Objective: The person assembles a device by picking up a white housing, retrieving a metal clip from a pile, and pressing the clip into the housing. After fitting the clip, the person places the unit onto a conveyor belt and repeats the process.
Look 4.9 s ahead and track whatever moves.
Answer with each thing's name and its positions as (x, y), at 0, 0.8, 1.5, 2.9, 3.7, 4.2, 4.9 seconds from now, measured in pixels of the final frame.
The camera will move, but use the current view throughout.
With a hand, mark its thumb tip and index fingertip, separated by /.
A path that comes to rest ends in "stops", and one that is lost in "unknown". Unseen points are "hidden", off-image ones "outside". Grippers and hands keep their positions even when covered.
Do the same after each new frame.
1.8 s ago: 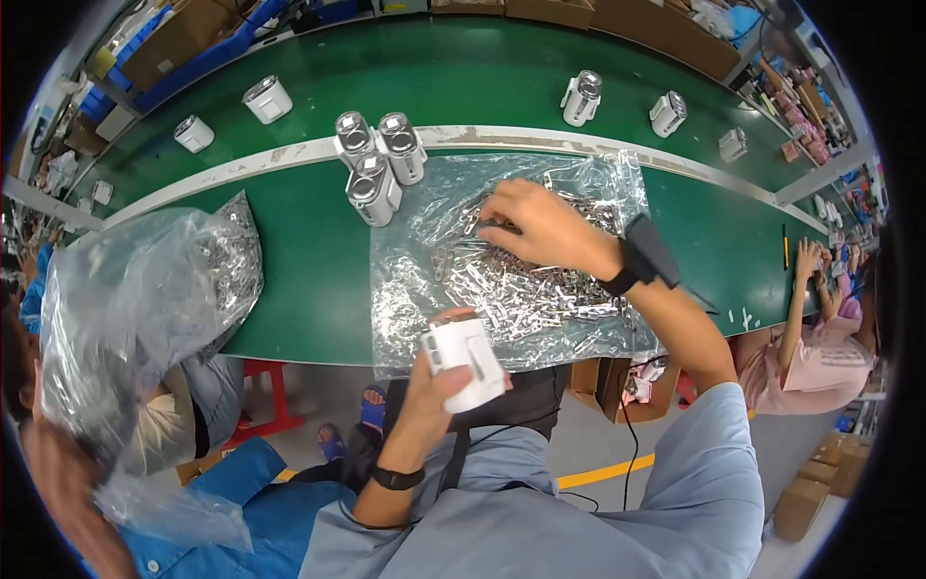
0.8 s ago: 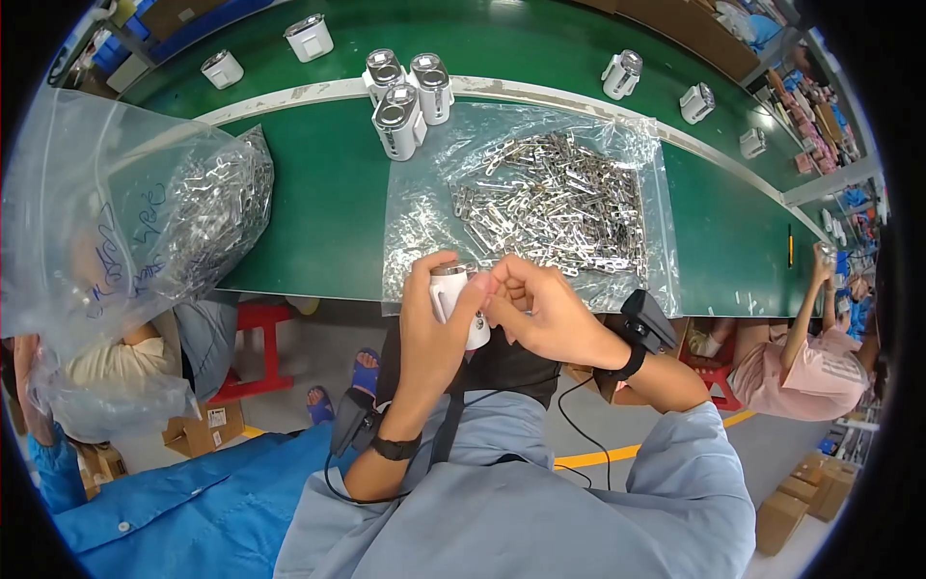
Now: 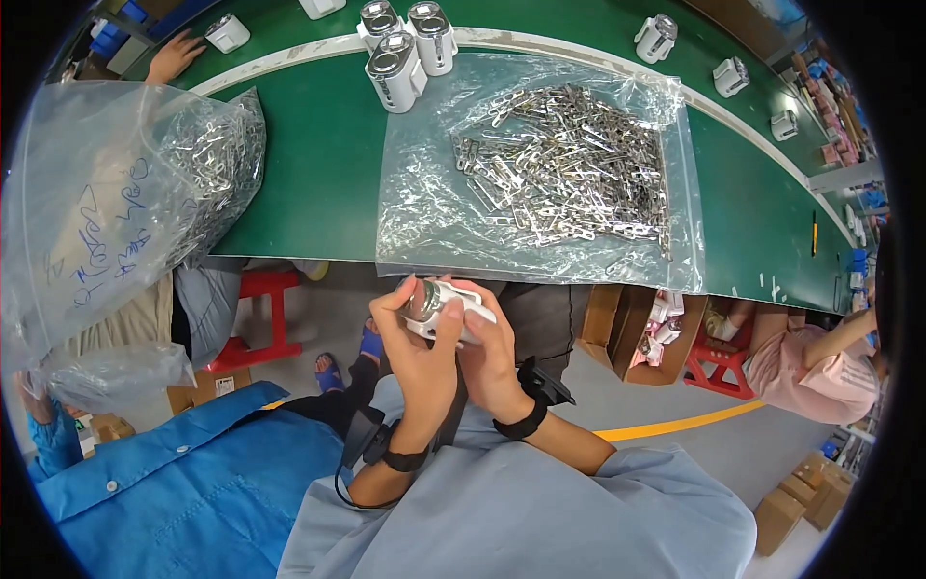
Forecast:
white housing with chrome top: (441, 310) (452, 309) (572, 18) (583, 6) stops
white housing with chrome top: (396, 72) (396, 72) (396, 72) (422, 297) (460, 329) (445, 296) (435, 293)
small metal clip: hidden hidden hidden (516, 144) (521, 260) (492, 270) (458, 278)
left hand: (448, 308)/(412, 277) (431, 272)/(426, 247) (399, 109)/(353, 86) (413, 299)/(449, 236) (457, 298)/(504, 238) (436, 245)/(449, 230) (454, 245)/(443, 240)
right hand: (477, 305)/(453, 286) (459, 286)/(427, 309) (564, 56)/outside (518, 147)/(527, 138) (537, 264)/(532, 250) (506, 280)/(510, 274) (463, 301)/(473, 298)

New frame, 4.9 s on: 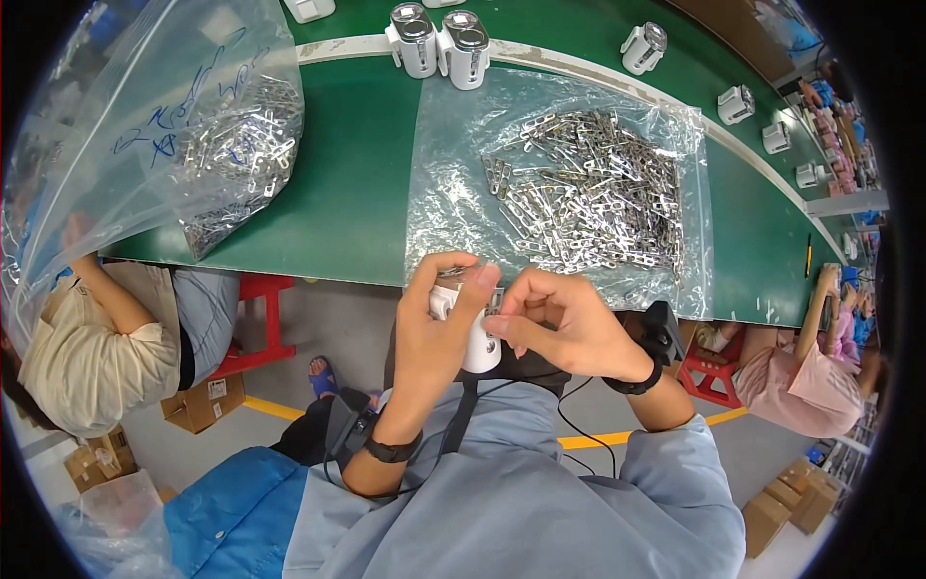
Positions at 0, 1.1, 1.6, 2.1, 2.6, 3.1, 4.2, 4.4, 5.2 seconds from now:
white housing with chrome top: (469, 321) (420, 337) (409, 324) (434, 314) (471, 335) (599, 31) (643, 48) stops
white housing with chrome top: (308, 7) (308, 7) (308, 7) (308, 7) (308, 7) (308, 7) (389, 346) (384, 380) (425, 369)
left hand: (491, 274)/(475, 265) (436, 332)/(407, 301) (423, 327)/(399, 302) (413, 305)/(382, 273) (394, 293)/(385, 262) (319, 315)/(334, 325) (415, 341)/(417, 279) (386, 373)/(446, 304) (425, 390)/(473, 338)
right hand: (498, 331)/(507, 327) (454, 340)/(440, 310) (443, 334)/(427, 315) (445, 302)/(411, 317) (488, 331)/(427, 340) (590, 30)/outside (551, 153)/(561, 145) (522, 261)/(519, 249) (653, 84)/(637, 40)

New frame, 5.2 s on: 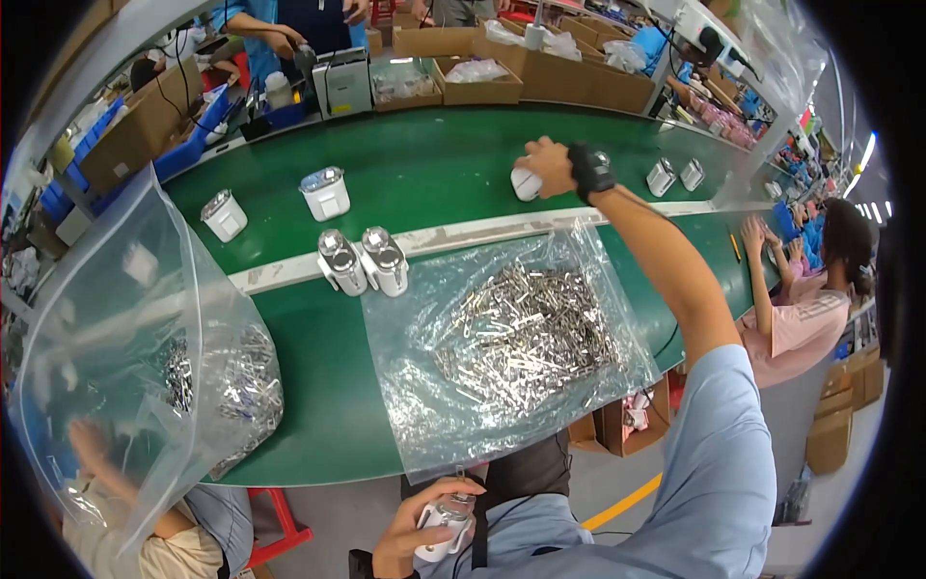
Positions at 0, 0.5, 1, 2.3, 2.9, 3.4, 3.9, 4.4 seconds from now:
white housing with chrome top: (527, 179) (546, 191) stops
white housing with chrome top: (446, 524) (465, 496) (452, 501) (432, 489) (440, 485) (440, 485) (510, 238) (508, 177)
left hand: (451, 535)/(472, 486) (474, 507)/(474, 453) (446, 490)/(453, 457) (437, 484)/(404, 470) (427, 480)/(388, 463) (420, 471)/(389, 452) (380, 478)/(383, 462) (365, 498)/(374, 491)
right hand: (542, 199)/(517, 164) (482, 432)/(468, 424) (470, 432)/(464, 438) (449, 503)/(440, 484) (456, 462)/(428, 477) (439, 451)/(421, 482) (520, 262)/(500, 189) (412, 194)/(406, 146)

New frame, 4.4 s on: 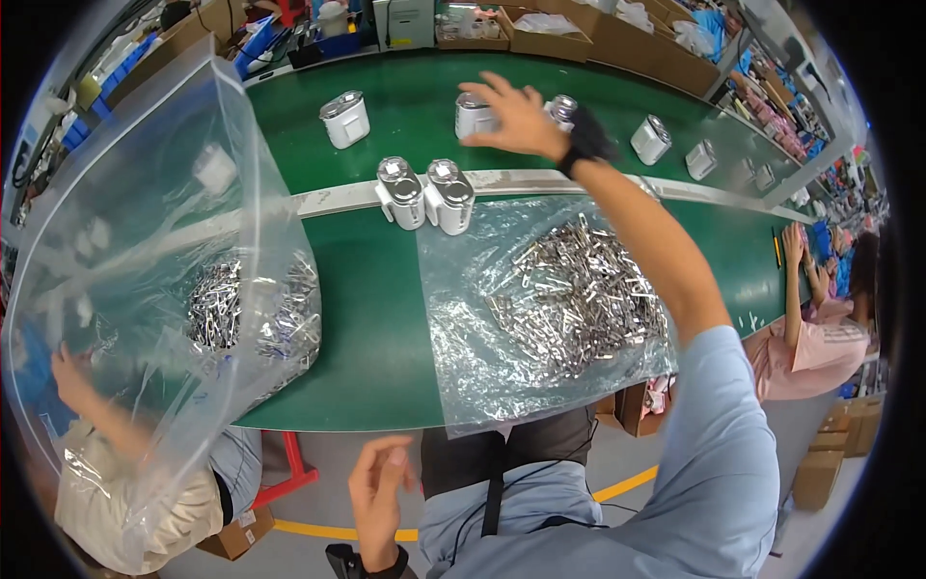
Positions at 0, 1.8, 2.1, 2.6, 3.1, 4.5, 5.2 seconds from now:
white housing with chrome top: (476, 116) (466, 436) (475, 407) (482, 410) (473, 427) (468, 446) (472, 449)
left hand: (398, 453)/(407, 445) (446, 462)/(490, 397) (471, 410)/(457, 368) (495, 413)/(467, 377) (490, 425)/(456, 401) (475, 432)/(433, 402) (456, 436)/(408, 417)
right hand: (477, 134)/(476, 84) (529, 432)/(525, 425) (539, 419)/(542, 415) (517, 419)/(524, 414) (499, 456)/(506, 420) (493, 418)/(463, 439) (473, 415)/(446, 440)

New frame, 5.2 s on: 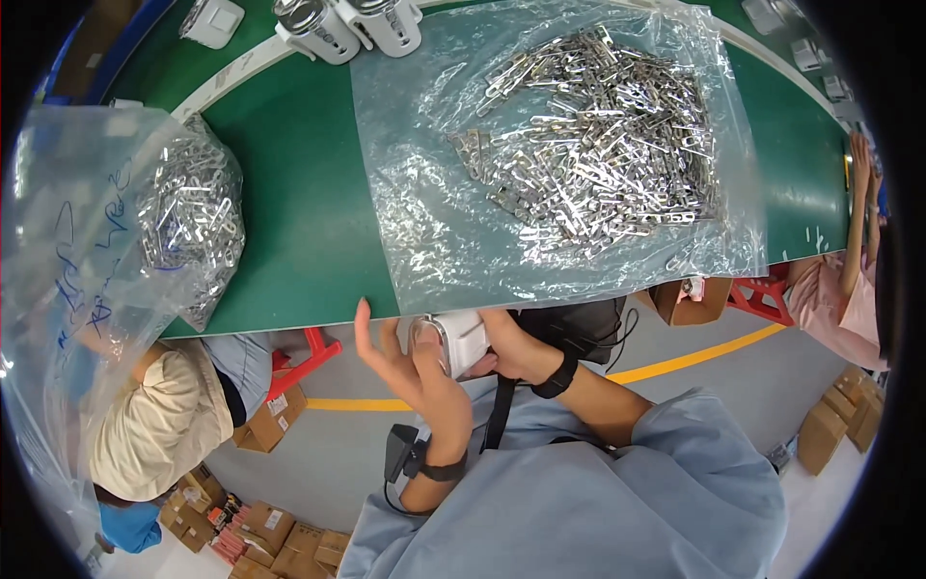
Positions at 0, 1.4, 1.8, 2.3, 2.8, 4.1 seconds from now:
white housing with chrome top: (451, 343) (446, 335) (440, 355) (439, 362) (440, 355) (429, 373)
left hand: (422, 332)/(367, 305) (411, 314)/(404, 293) (397, 327)/(397, 302) (391, 331)/(395, 311) (390, 335)/(397, 322) (408, 385)/(395, 331)
right hand: (461, 294)/(430, 324) (463, 283)/(427, 321) (463, 296)/(422, 325) (452, 309)/(411, 339) (464, 311)/(428, 337) (435, 384)/(437, 327)

